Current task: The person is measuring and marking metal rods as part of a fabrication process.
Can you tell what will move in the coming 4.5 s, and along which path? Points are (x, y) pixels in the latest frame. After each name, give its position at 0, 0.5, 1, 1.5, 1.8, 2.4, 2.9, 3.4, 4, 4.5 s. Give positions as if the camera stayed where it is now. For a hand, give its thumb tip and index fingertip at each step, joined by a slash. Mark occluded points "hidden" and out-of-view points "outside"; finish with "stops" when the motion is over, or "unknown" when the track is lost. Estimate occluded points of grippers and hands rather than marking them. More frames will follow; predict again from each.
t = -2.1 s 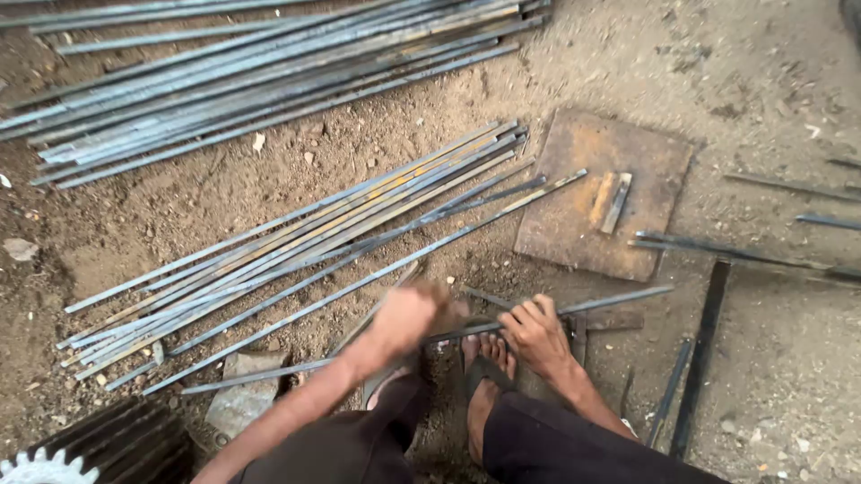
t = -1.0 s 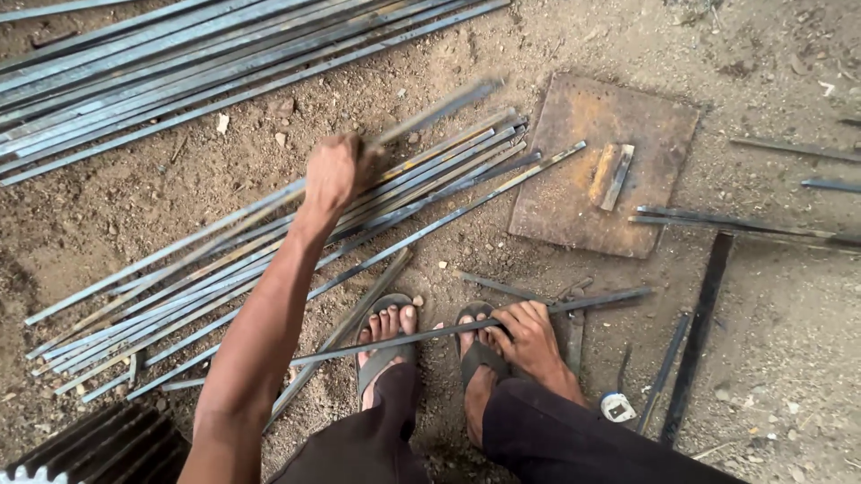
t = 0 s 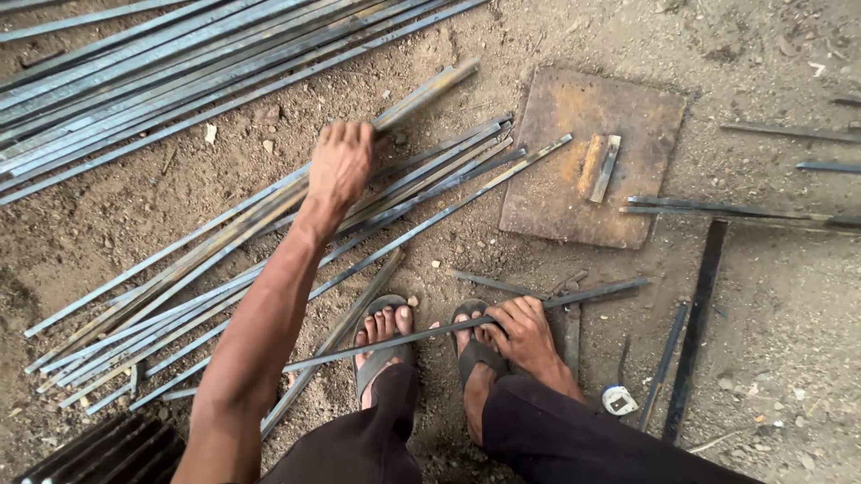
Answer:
bundle of cut metal rods: (282, 242) (284, 238) (282, 241) (278, 239) (275, 239) (268, 231) (280, 227) stops
short square metal rod: (410, 337) (411, 337) (413, 338) (412, 337) (409, 337) (415, 335) (422, 337) (434, 341) (453, 338) (422, 337)
long square metal rod: (753, 212) (753, 212) (753, 212) (753, 212) (753, 212) (753, 212) (753, 212) (753, 212) (800, 224) (708, 170)
left hand: (381, 142)/(359, 142) (425, 181)/(401, 158) (391, 152)/(386, 153) (434, 185)/(412, 187) (399, 155)/(393, 151) (418, 191)/(410, 185) (414, 246)/(435, 201) (353, 226)/(339, 192) (355, 231)/(396, 214) (411, 341)/(415, 323)
right hand: (486, 326)/(489, 312) (488, 325)/(490, 310) (488, 326)/(490, 311) (487, 325)/(490, 311) (488, 324)/(492, 310) (489, 326)/(489, 310) (494, 324)/(497, 311) (499, 331)/(502, 314) (676, 217)/(690, 202) (487, 146)/(501, 143)

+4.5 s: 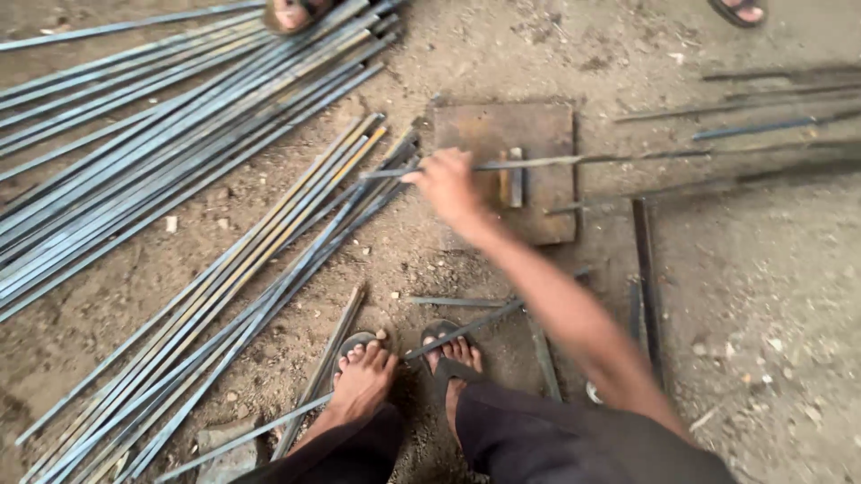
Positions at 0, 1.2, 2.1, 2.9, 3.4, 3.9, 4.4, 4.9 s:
short square metal rod: (390, 363) (444, 194) (436, 200) (350, 191) (323, 204) (319, 205) (297, 198) (287, 196)
long square metal rod: (612, 157) (534, 182) (526, 191) (474, 179) (488, 187) (488, 186) (525, 176) (527, 175)
hammer-shaped chisel with metal handle: (546, 363) (546, 363) (546, 363) (546, 363) (546, 363) (546, 363) (546, 363) (564, 321)
left hand: (384, 370)/(385, 353) (369, 207)/(379, 190) (264, 210)/(269, 212) (145, 212)/(139, 213) (68, 230)/(66, 246) (364, 182)/(343, 205) (325, 186)/(308, 196) (311, 185)/(296, 202)
right hand: (404, 179)/(417, 173) (577, 186)/(576, 177) (575, 190)/(576, 182) (515, 177)/(543, 180) (381, 202)/(412, 204) (385, 200)/(412, 195) (483, 349)/(486, 327) (437, 344)/(444, 327)

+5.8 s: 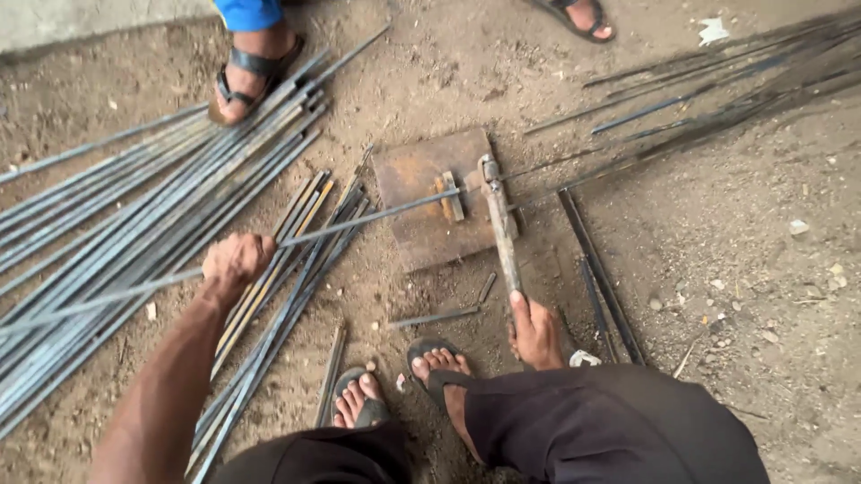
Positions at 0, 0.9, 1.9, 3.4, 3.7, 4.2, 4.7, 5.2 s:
short square metal rod: (235, 259) (233, 259) (221, 260) (227, 258) (230, 256) (223, 286) (258, 351) (285, 340)
long square metal rod: (451, 194) (446, 194) (440, 186) (447, 189) (448, 191) (723, 53) stops
hammer-shaped chisel with metal handle: (502, 235) (494, 232) (495, 222) (495, 224) (500, 223) (538, 231) (525, 298) (525, 298)
left hand: (263, 239)/(253, 265) (262, 233)/(256, 261) (266, 231)/(261, 260) (265, 235)/(255, 260) (266, 233)/(256, 260) (265, 261)/(248, 278) (272, 342)/(261, 346) (335, 327)/(324, 326)
right hand: (516, 292)/(510, 316) (513, 284)/(505, 313) (512, 278)/(506, 308) (516, 281)/(513, 310) (517, 279)/(512, 308) (545, 289)/(536, 306) (536, 333)/(552, 320) (386, 294)/(353, 250)

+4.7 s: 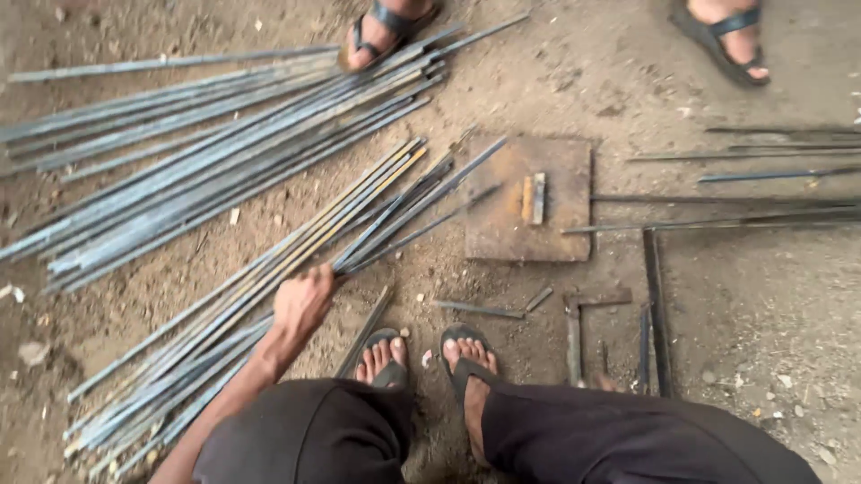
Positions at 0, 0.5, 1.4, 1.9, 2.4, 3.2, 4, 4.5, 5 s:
bundle of cut metal rods: (262, 289) (262, 289) (264, 262) (252, 268) (258, 304) (508, 479) outside outside outside
short square metal rod: (309, 280) (336, 278) hidden hidden hidden hidden hidden hidden hidden
left hand: (324, 275)/(313, 276) (384, 282)/(373, 278) (305, 292)/(256, 223) (289, 273)/(265, 240) (156, 324)/(186, 339) (479, 361)/(496, 382) outside outside outside
right hand: (578, 354)/(598, 346) (441, 267)/(426, 215) (388, 206)/(336, 165) (384, 198)/(361, 183) (382, 254)/(383, 251) unknown

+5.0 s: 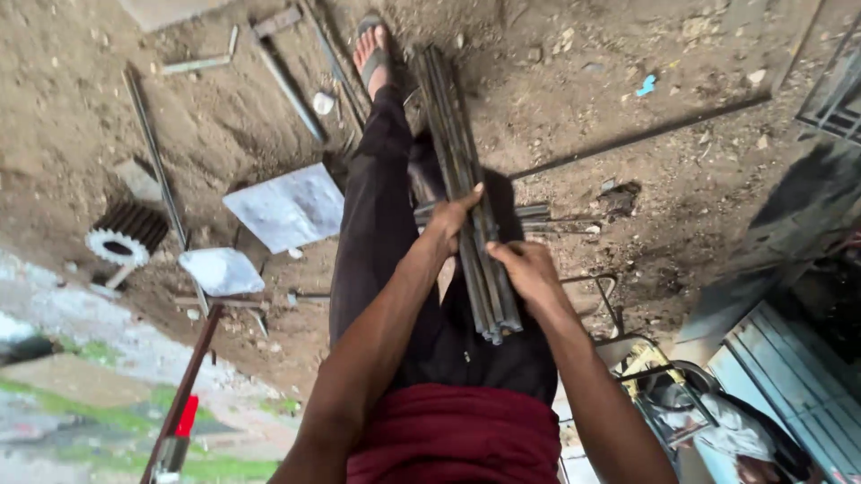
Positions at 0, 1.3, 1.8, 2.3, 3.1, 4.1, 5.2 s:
left hand: (480, 187)/(481, 198) (492, 215)/(485, 226) (489, 215)/(485, 222) (478, 214)/(478, 218) (477, 211)/(475, 220) (476, 195)/(466, 227) (468, 184)/(477, 189)
right hand: (492, 249)/(491, 258) (502, 267)/(511, 268) (509, 274)/(512, 275) (500, 273)/(502, 274) (494, 280)/(493, 279) (489, 281)/(490, 275) (483, 290)/(493, 280)

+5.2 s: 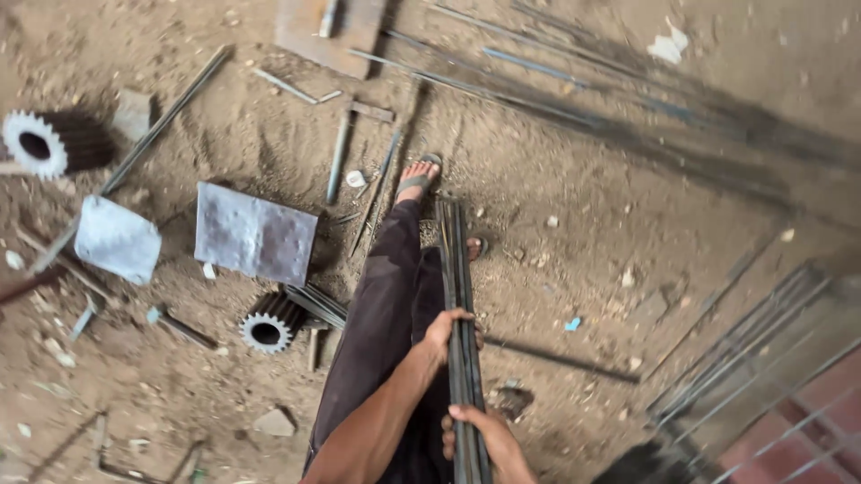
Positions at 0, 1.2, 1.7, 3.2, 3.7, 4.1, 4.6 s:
bundle of cut metal rods: (461, 343) (266, 224) (276, 269) (323, 218) (323, 218) hidden hidden
blue tape measure: hidden hidden hidden (544, 163) (624, 256) (564, 273) (630, 199)
thin metal rod: hidden hidden hidden (556, 144) (636, 226) (583, 217) (602, 185)
left hand: (469, 315)/(472, 323) (286, 274)/(272, 267) (285, 273)/(264, 270) (518, 202)/(512, 210) (555, 248)/(547, 233) (598, 192)/(594, 183) (622, 176)/(613, 177)
right hand: (452, 409)/(456, 406) (278, 326)/(282, 308) (382, 231)/(383, 228) (555, 153)/(543, 151) (619, 244)/(620, 246) (562, 264)/(568, 267) (618, 207)/(631, 198)

